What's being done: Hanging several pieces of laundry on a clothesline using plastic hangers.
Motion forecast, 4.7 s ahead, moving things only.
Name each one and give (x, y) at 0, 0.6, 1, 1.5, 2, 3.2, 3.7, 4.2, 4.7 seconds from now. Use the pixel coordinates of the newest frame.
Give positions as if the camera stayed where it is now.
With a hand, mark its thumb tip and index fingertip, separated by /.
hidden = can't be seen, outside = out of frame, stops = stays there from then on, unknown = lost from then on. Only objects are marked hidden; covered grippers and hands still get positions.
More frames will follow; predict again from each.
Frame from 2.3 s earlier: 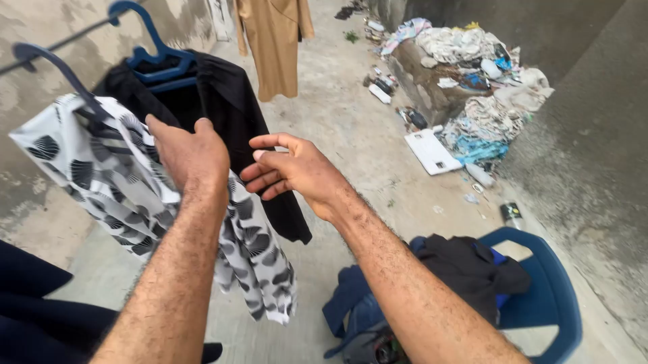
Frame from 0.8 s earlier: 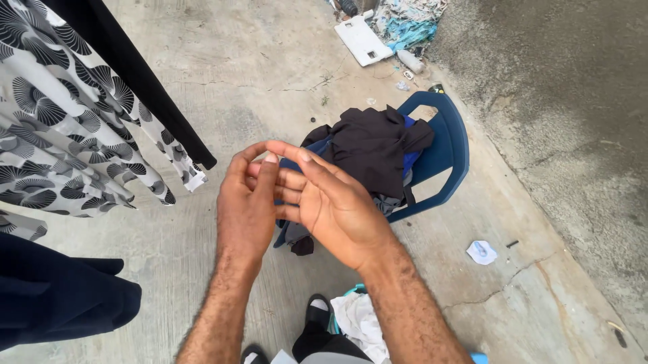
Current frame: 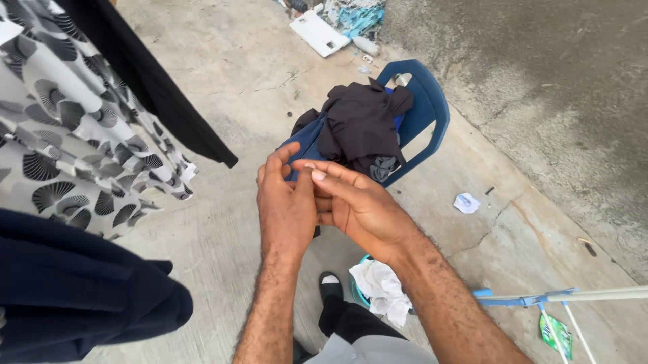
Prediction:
black shirt with white lettering: (361, 121) (361, 121) (361, 121) (361, 121) (339, 122) (316, 59) (313, 42) (329, 68) (321, 31)
left hand: (305, 171)/(293, 148) (309, 146)/(297, 129) (312, 114)/(292, 97) (307, 96)/(295, 85) (304, 88)/(303, 82) (332, 86)/(319, 82) (282, 56)/(292, 63) (317, 49)/(294, 61) (296, 65)/(298, 61)
right hand: (321, 171)/(296, 168) (314, 137)/(295, 143) (347, 107)/(330, 111) (325, 119)/(320, 119) (332, 196)/(343, 191) (314, 28)/(305, 18) (321, 102)/(325, 93) (355, 48)/(359, 60) (324, 45)/(313, 59)

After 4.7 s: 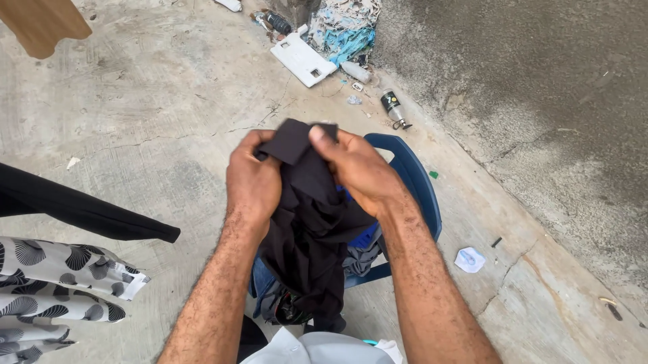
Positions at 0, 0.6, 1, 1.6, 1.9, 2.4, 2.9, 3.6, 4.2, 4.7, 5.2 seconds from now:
black shirt with white lettering: (307, 207) (311, 222) (314, 215) (296, 189) (308, 202) (294, 225) (283, 209) (289, 175) (315, 168) (243, 200) (263, 228)
left hand: (279, 151)/(283, 142) (248, 154)/(222, 147) (333, 188)/(285, 144) (234, 151)/(243, 148) (282, 161)/(240, 135) (294, 173)/(293, 174) (279, 112)/(284, 130) (215, 131)/(236, 136) (302, 97)/(316, 83) (133, 182)/(166, 163) (249, 202)/(245, 190)
right hand: (316, 135)/(302, 141) (322, 164)/(323, 174) (329, 142)/(324, 139) (393, 123)/(390, 123) (361, 131)/(357, 131) (323, 133)/(313, 142) (289, 184)/(283, 177) (392, 81)/(379, 75) (275, 197)/(267, 178) (287, 150)/(274, 156) (233, 168)/(238, 160)

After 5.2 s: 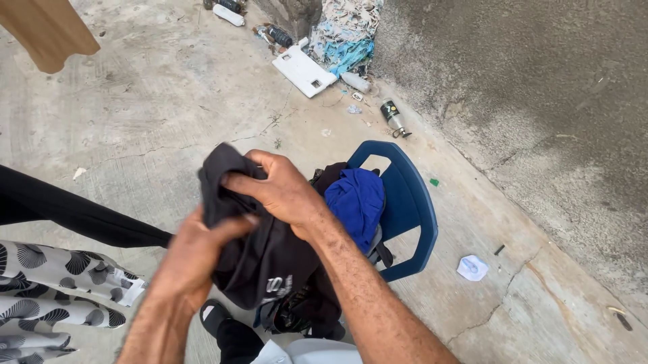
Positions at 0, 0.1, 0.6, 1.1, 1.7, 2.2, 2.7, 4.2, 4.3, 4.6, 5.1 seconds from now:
black shirt with white lettering: (258, 238) (238, 223) (242, 229) (268, 247) (253, 237) (241, 242) (271, 251) (277, 245) (282, 255) (285, 256) (269, 272)
left hand: (245, 213)/(242, 201) (196, 206)/(202, 195) (193, 183)/(195, 172) (265, 177)/(257, 169) (231, 182)/(223, 170) (209, 192)/(204, 181) (271, 221)/(265, 191) (282, 215)/(292, 176) (282, 232)/(294, 191) (247, 173)/(270, 196) (237, 188)/(240, 217)
right hand: (228, 179)/(233, 171) (236, 178)/(245, 171) (262, 158)/(252, 158) (247, 232)/(239, 220) (226, 222)/(220, 215) (227, 204)/(218, 203) (247, 198)/(238, 198) (283, 207)/(290, 177) (286, 192)/(286, 179) (272, 186)/(260, 172) (248, 191)/(257, 172)

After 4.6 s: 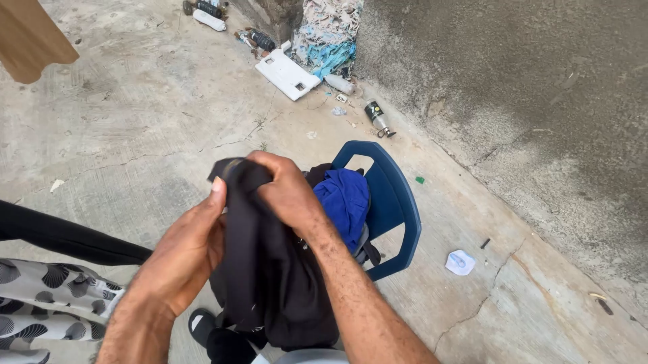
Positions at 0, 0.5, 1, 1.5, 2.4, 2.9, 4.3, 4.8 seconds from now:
black shirt with white lettering: (268, 258) (253, 275) (245, 244) (267, 236) (270, 223) (262, 214) (269, 206) (290, 226)
left hand: (222, 178)/(251, 199) (216, 193)/(222, 222) (162, 170)/(195, 177) (239, 200)/(216, 179) (245, 105)/(268, 125) (221, 113)/(238, 120) (258, 147)/(247, 128) (306, 181)/(313, 179)
right hand: (253, 189)/(239, 175) (227, 195)/(236, 176) (240, 231)/(235, 207) (230, 157)/(222, 158) (250, 151)/(235, 152) (272, 120)/(257, 124) (263, 154)/(251, 142) (263, 168)/(253, 158)

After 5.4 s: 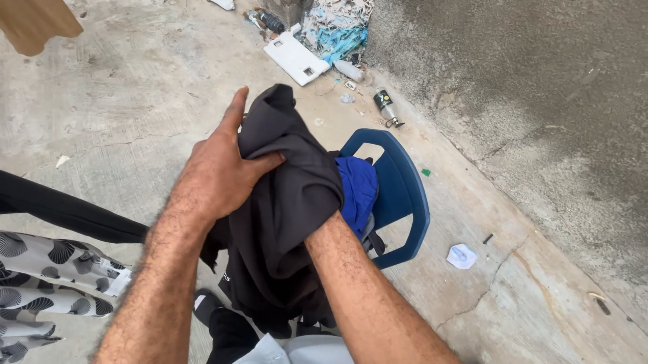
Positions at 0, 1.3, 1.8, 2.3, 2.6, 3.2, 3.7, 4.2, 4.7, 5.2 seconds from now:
black shirt with white lettering: (278, 207) (265, 206) (215, 199) (239, 204) (216, 178) (243, 192) (239, 190) (210, 182) (220, 177) (181, 139)
left hand: (278, 155)/(245, 105) (211, 132)/(204, 133) (97, 122)/(105, 122) (165, 101)/(169, 113) (87, 51)/(97, 48) (158, 119)/(196, 128) (133, 123)/(143, 97) (82, 92)/(102, 65) (154, 163)/(122, 150) (2, 106)/(40, 109)
right hand: (277, 161)/(265, 153) (320, 161)/(315, 162) (390, 137)/(379, 132) (236, 167)/(240, 138) (248, 198)/(253, 195) (201, 64)/(193, 106) (216, 97)/(237, 100) (224, 174)/(230, 154) (246, 74)/(229, 74) outside

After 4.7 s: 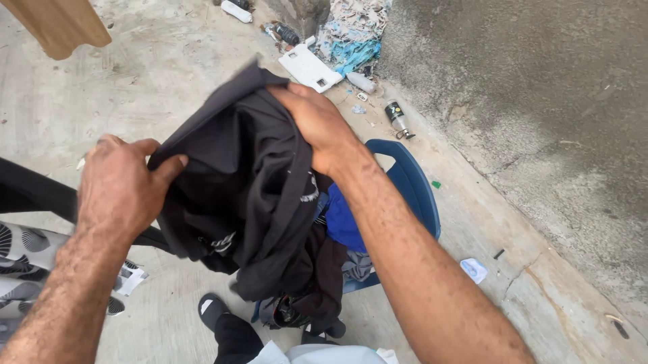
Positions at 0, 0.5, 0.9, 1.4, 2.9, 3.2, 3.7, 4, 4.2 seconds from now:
black shirt with white lettering: (243, 182) (212, 144) (151, 171) (176, 176) outside outside outside outside outside
left hand: (183, 165)/(156, 152) (63, 107)/(92, 111) outside outside/(23, 113) outside outside outside outside outside
right hand: (275, 88)/(259, 87) (327, 12)/(289, 10) (241, 99)/(206, 105) (261, 106)/(224, 112) (51, 339)/(80, 333) outside outside outside unknown

